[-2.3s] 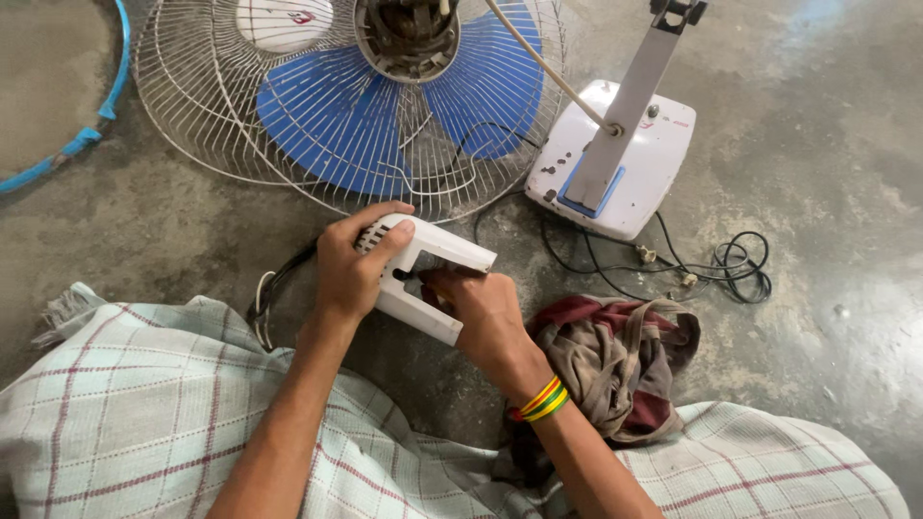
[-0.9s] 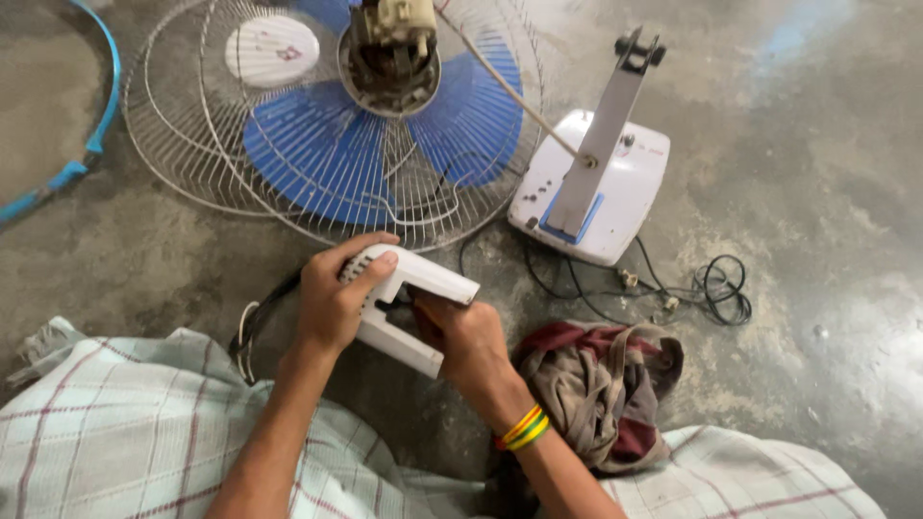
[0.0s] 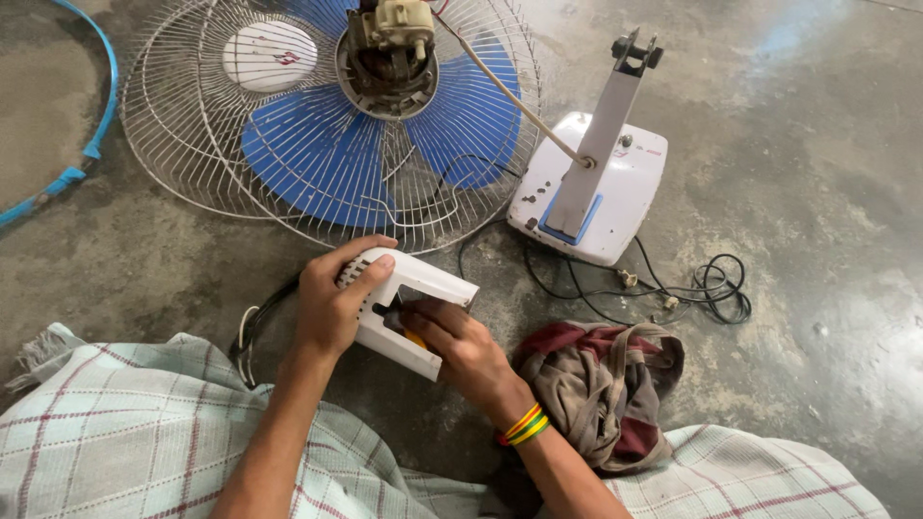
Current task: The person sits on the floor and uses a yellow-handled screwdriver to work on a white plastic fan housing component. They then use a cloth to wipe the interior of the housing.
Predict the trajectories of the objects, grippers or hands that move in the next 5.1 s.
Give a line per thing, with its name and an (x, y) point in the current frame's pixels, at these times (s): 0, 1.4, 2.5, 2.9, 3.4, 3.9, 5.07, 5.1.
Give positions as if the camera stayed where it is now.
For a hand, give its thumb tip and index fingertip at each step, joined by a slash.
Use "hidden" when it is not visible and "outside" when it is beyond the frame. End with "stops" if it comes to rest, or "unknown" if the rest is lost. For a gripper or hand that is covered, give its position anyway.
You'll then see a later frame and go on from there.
yellow-handled hand tool: (411, 332) (420, 325) (425, 315) (424, 323) (422, 327) (423, 323) (435, 344) (436, 345)
right hand: (422, 345)/(401, 313) (412, 345)/(414, 304) (417, 330)/(418, 296) (411, 339)/(415, 303) (407, 349)/(410, 309) (406, 348)/(415, 307) (423, 357)/(430, 340) (426, 359)/(430, 340)

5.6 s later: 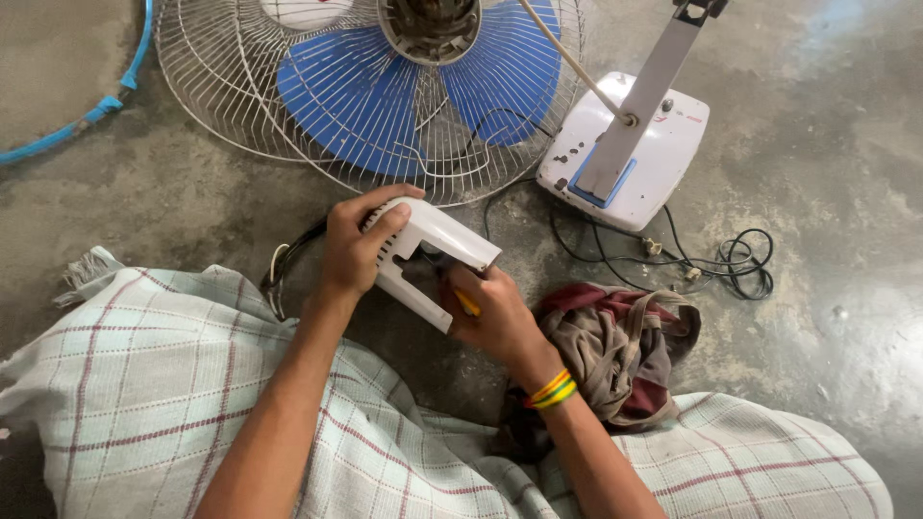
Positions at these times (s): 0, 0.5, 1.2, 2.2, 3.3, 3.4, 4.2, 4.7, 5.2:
right hand: (450, 319)/(452, 284) (449, 313)/(450, 295) (442, 313)/(440, 289) (437, 301)/(436, 273) (434, 292)/(435, 274) (433, 291)/(434, 273) (441, 308)/(438, 279) (436, 294)/(445, 282) (437, 293)/(445, 284)

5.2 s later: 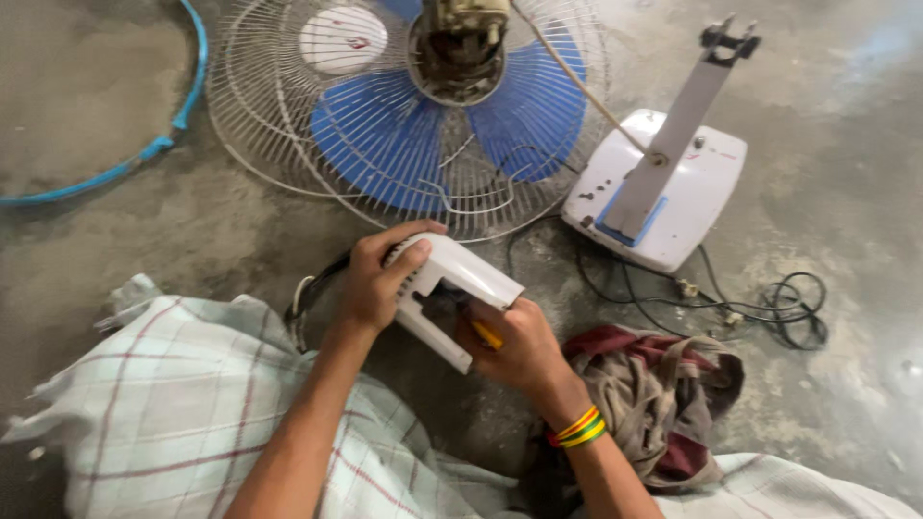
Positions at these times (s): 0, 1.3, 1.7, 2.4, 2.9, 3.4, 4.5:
right hand: (460, 329)/(468, 320) (458, 339)/(471, 325) (470, 347)/(469, 319) (461, 324)/(465, 315) (462, 326)/(454, 302) (455, 328)/(457, 307) (470, 332)/(484, 323)

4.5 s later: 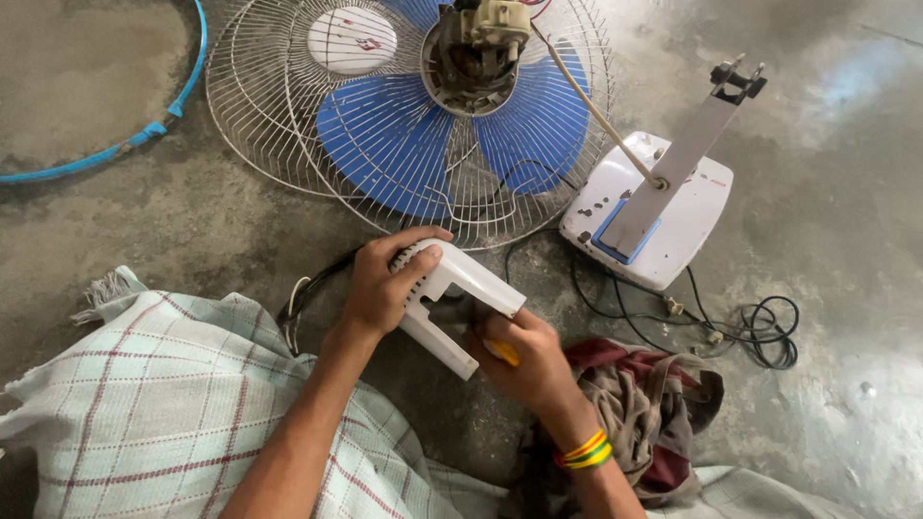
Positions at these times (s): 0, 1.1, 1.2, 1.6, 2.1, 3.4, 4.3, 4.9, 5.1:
yellow-handled hand tool: (495, 345) (515, 334) (514, 335) (503, 338) (501, 343) (476, 335) (476, 336) (489, 341) (509, 351)
right hand: (469, 344)/(485, 336) (487, 330)/(494, 309) (488, 332)/(496, 313) (479, 335)/(493, 323) (474, 326)/(491, 326) (451, 331)/(461, 324) (455, 333)/(464, 323) (473, 338)/(478, 323) (477, 346)/(480, 317)

